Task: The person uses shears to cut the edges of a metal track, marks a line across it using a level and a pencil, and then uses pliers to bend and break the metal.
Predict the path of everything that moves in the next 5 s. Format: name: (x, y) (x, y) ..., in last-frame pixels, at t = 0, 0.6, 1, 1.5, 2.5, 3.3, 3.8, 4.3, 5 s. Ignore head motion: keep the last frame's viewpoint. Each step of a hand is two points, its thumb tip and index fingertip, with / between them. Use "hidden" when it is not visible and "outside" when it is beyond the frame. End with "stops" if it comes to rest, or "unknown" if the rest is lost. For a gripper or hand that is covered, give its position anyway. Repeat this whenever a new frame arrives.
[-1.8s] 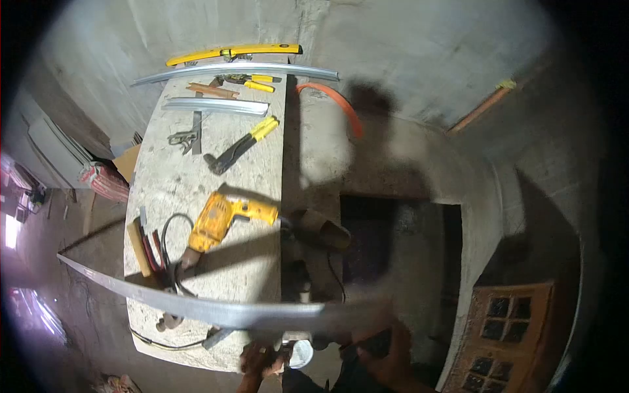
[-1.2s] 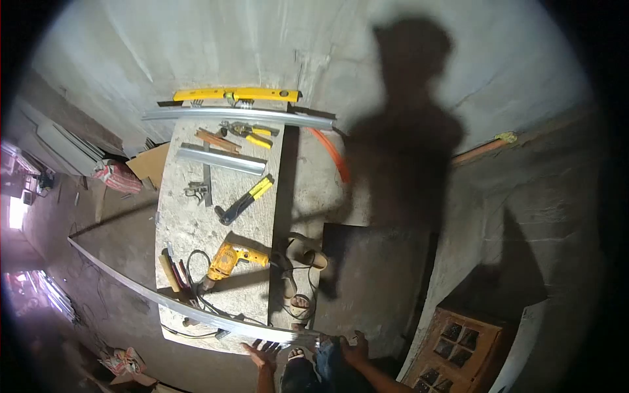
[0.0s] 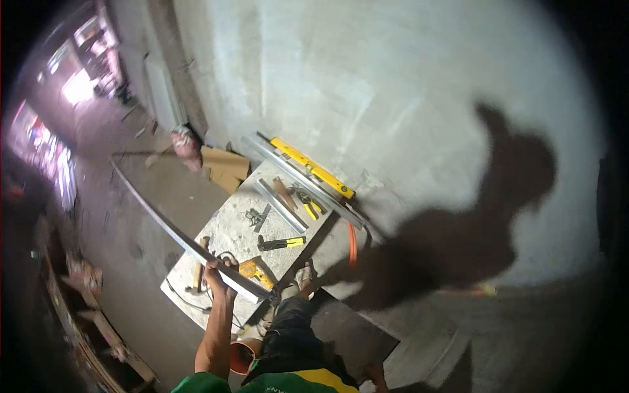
long silver metal track: (182, 239) (189, 219) (198, 230) (208, 218) (207, 255) (200, 248) (204, 242) (195, 243) (188, 266)
black hand riveter with yellow grips: (281, 244) (281, 244) (281, 244) (281, 244) (281, 244) (307, 226) (371, 172) (380, 182) hidden
left hand: (214, 258)/(216, 256) (241, 257)/(261, 247) (251, 296)/(267, 266) (260, 288)/(269, 247) (267, 322)/(276, 298) (288, 328)/(299, 311) (303, 293)/(305, 296) (301, 299)/(300, 302) (335, 295)/(337, 298)
right hand: (361, 362)/(365, 363) (383, 243)/(387, 247) (363, 212)/(366, 215) (359, 188)/(361, 189) (300, 245)/(298, 237) (301, 231)/(299, 224) (371, 175)/(366, 174) (379, 191)/(377, 195) (338, 219)/(331, 218)

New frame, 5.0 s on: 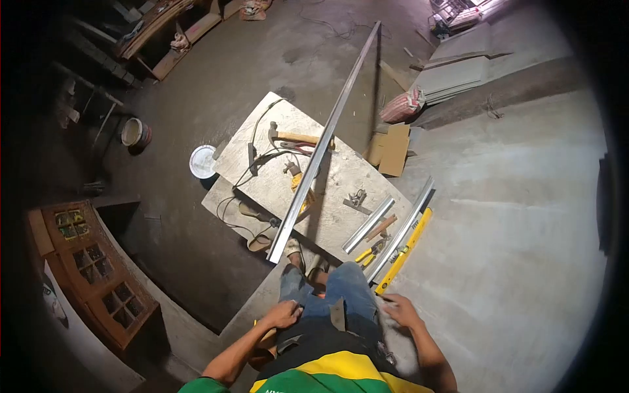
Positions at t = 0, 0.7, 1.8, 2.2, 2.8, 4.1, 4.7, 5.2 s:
long silver metal track: (323, 143) (323, 143) (329, 133) (331, 131) (318, 158) (318, 158) (316, 151) (325, 138)
yellow-handled tin snips: (372, 252) hidden hidden (378, 253) (417, 219) (301, 259) (301, 261) (292, 267)
right hand: (383, 308)/(382, 300) (368, 317)/(376, 321) unknown

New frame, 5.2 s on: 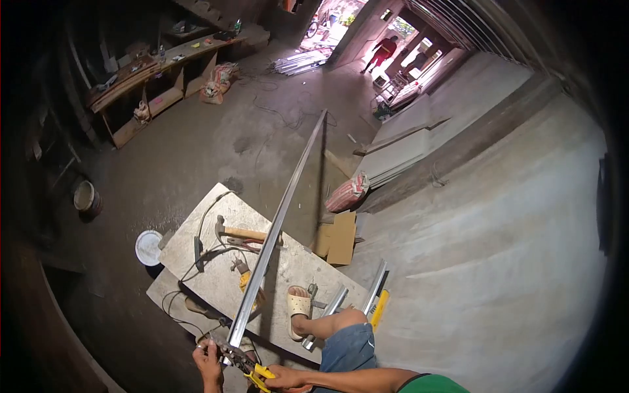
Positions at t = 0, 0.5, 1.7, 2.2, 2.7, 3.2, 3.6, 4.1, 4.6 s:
long silver metal track: (273, 234) (268, 240) (228, 283) (243, 275) (248, 274) (254, 270) (256, 267) stops
yellow-handled tin snips: (250, 368) (249, 367) (271, 366) stops
left hand: (212, 339)/(217, 342) (207, 334)/(211, 339) (241, 363)/(220, 359) (229, 355)/(232, 354) (237, 358)/(236, 357) stops
right hand: (263, 382)/(256, 380) (255, 387)/(250, 387) (280, 384)/(273, 377) (283, 379)/(287, 373) (283, 374)/(290, 371) (284, 373)/(293, 371) (278, 374)/(293, 370) (279, 375)/(291, 367) (276, 379)/(291, 366)

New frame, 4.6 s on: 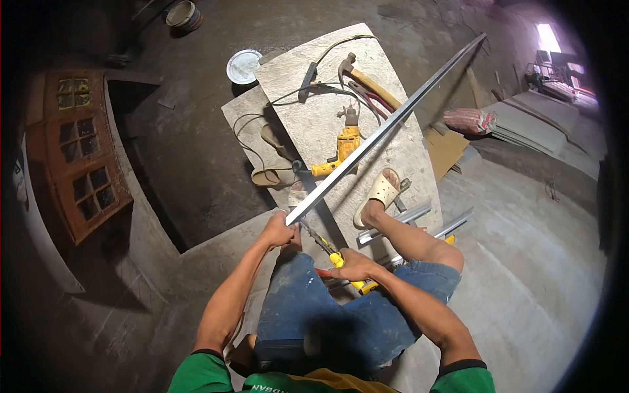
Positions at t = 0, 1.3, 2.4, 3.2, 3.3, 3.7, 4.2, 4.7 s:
left hand: (296, 222)/(292, 222) (306, 216)/(295, 223) (310, 227)/(291, 225) (293, 210)/(287, 224) stops
right hand: (324, 270)/(344, 259) (330, 267)/(336, 263) (327, 263)/(339, 255) (346, 276)/(348, 260) (345, 276)/(347, 259) (343, 272)/(344, 257) (340, 272)/(338, 256) (336, 269)/(336, 254)

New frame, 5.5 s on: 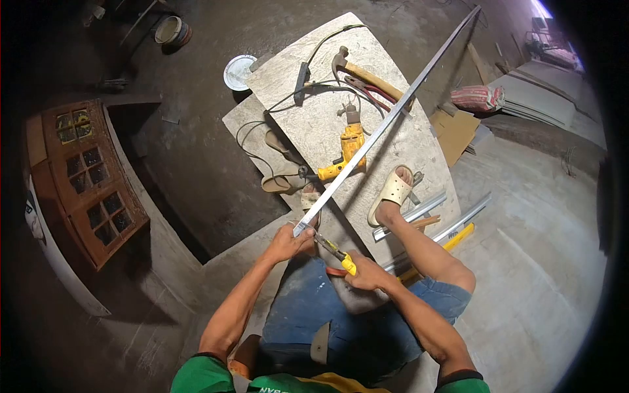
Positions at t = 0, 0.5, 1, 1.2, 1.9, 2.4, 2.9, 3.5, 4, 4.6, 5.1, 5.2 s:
long silver metal track: (385, 124) (390, 122) (382, 133) (383, 140) (392, 150) (405, 162) (436, 179) (443, 186) (442, 184) (449, 170) (479, 176) (491, 182)
yellow-handled tin snips: (337, 253) (335, 254) (337, 254) (339, 257) (348, 277) (366, 292) (399, 312) (393, 323) (395, 319) (411, 320) (425, 359) (419, 358)
left hand: (313, 229)/(304, 231) (314, 229)/(303, 229) (324, 194)/(319, 206) (342, 206)/(336, 205) (349, 216)/(348, 218) (371, 213)/(369, 218) (396, 205)/(410, 237) (414, 221)/(407, 246) (417, 231)/(390, 240) (402, 251)/(384, 232) (430, 253)/(429, 254) (441, 259)/(439, 262)
right hand: (347, 275)/(348, 255) (341, 270)/(347, 260) (343, 270)/(349, 261) (350, 281)/(355, 265) (355, 301)/(367, 286) (379, 317)/(378, 289) (404, 347)/(401, 317) (403, 354)/(399, 319) (404, 348)/(402, 318) (416, 349)/(426, 338) (403, 387)/(406, 368) (391, 383)/(398, 366)

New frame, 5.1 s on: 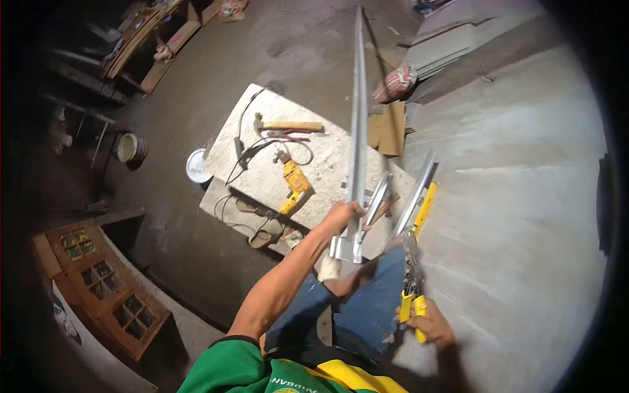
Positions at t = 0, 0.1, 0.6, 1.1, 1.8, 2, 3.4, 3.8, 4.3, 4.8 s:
long silver metal track: (359, 138) (365, 134) (410, 127) (439, 156) (432, 156) (438, 169) (427, 165) (434, 167) stops
yellow-handled tin snips: (412, 285) (415, 293) (417, 297) (428, 279) (423, 326) (413, 332) (414, 321) stops
left hand: (360, 207)/(363, 210) (366, 205)/(372, 210) (406, 211)/(391, 214) (420, 233)/(416, 236) (418, 275)/(411, 234) (424, 282)/(419, 242) (412, 277)/(404, 242) (419, 279)/(418, 262) (423, 281)/(422, 272) (420, 281)/(422, 274)
right hand: (408, 319)/(403, 304) (403, 326)/(403, 310) (407, 313)/(413, 308) (419, 297)/(422, 289) (412, 347)/(418, 332) (403, 354)/(411, 339) (411, 346)/(407, 341) (406, 345)/(407, 335) stops

